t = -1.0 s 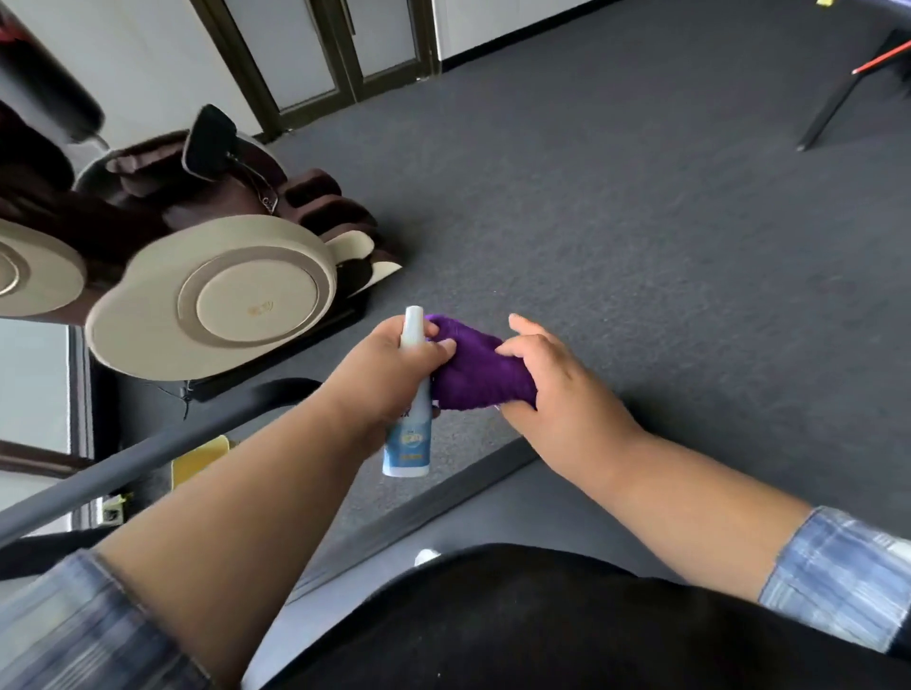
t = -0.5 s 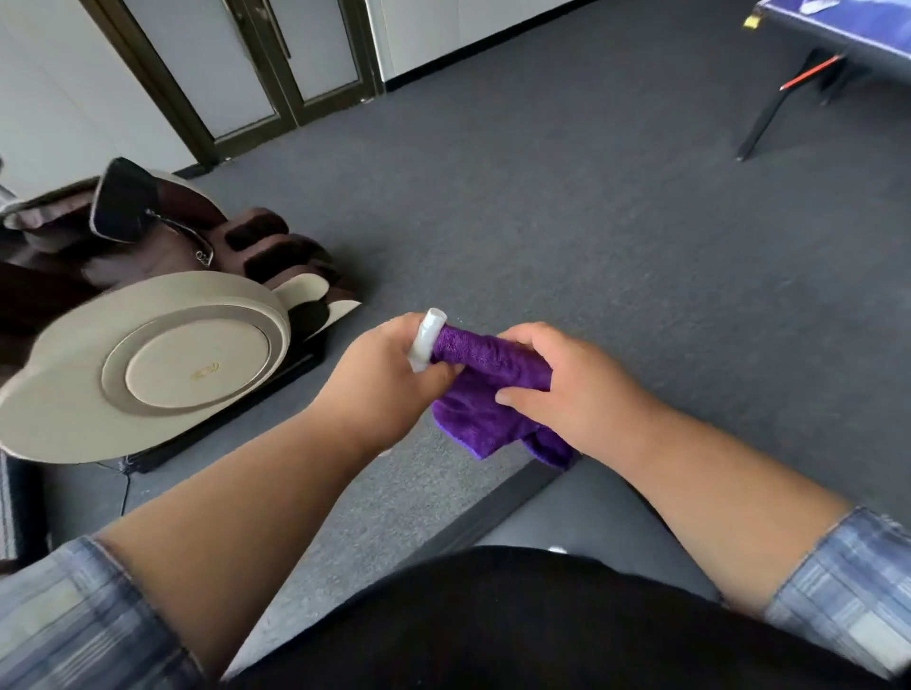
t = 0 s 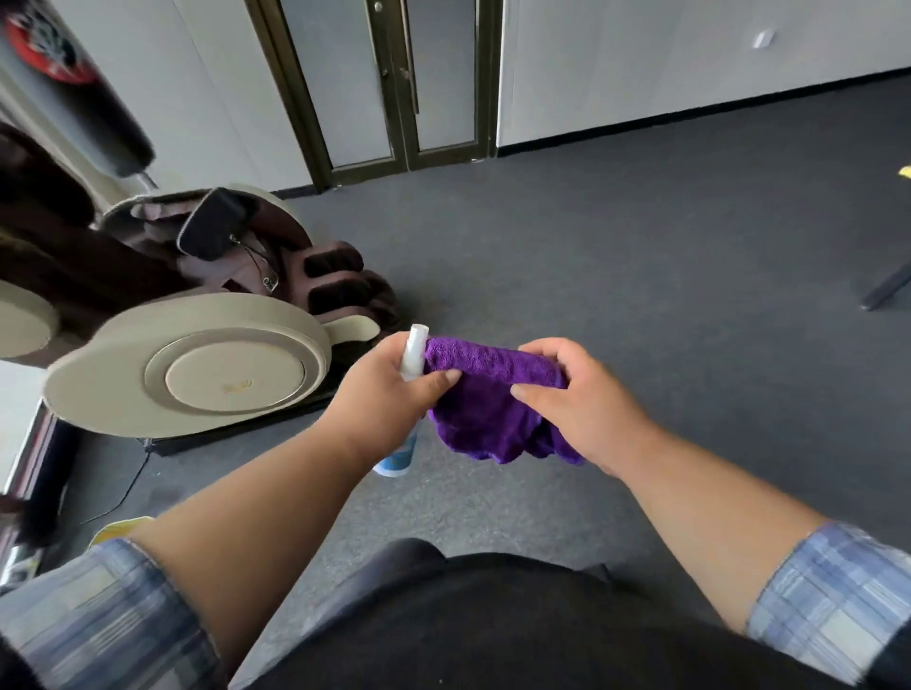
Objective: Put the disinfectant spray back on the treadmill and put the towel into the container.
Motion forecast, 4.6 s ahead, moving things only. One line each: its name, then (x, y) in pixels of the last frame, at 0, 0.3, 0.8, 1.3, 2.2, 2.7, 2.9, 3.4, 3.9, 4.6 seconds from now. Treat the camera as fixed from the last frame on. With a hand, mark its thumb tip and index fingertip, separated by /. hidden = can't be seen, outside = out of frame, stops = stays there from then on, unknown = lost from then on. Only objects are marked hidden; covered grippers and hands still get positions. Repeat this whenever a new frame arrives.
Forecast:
white and blue disinfectant spray bottle: (404, 401) (401, 324) (308, 270) (194, 250) outside outside outside outside outside hidden
purple towel: (492, 400) (471, 321) (357, 269) (230, 244) outside outside outside outside outside (23, 528)
left hand: (458, 371)/(433, 369) (436, 297)/(424, 293) (332, 257)/(323, 255) (207, 244)/(198, 249) outside outside outside outside outside (32, 529)/(13, 550)
right hand: (510, 391)/(516, 357) (483, 309)/(488, 284) (369, 266)/(366, 249) (240, 240)/(234, 230) outside outside outside outside outside (20, 518)/(3, 516)

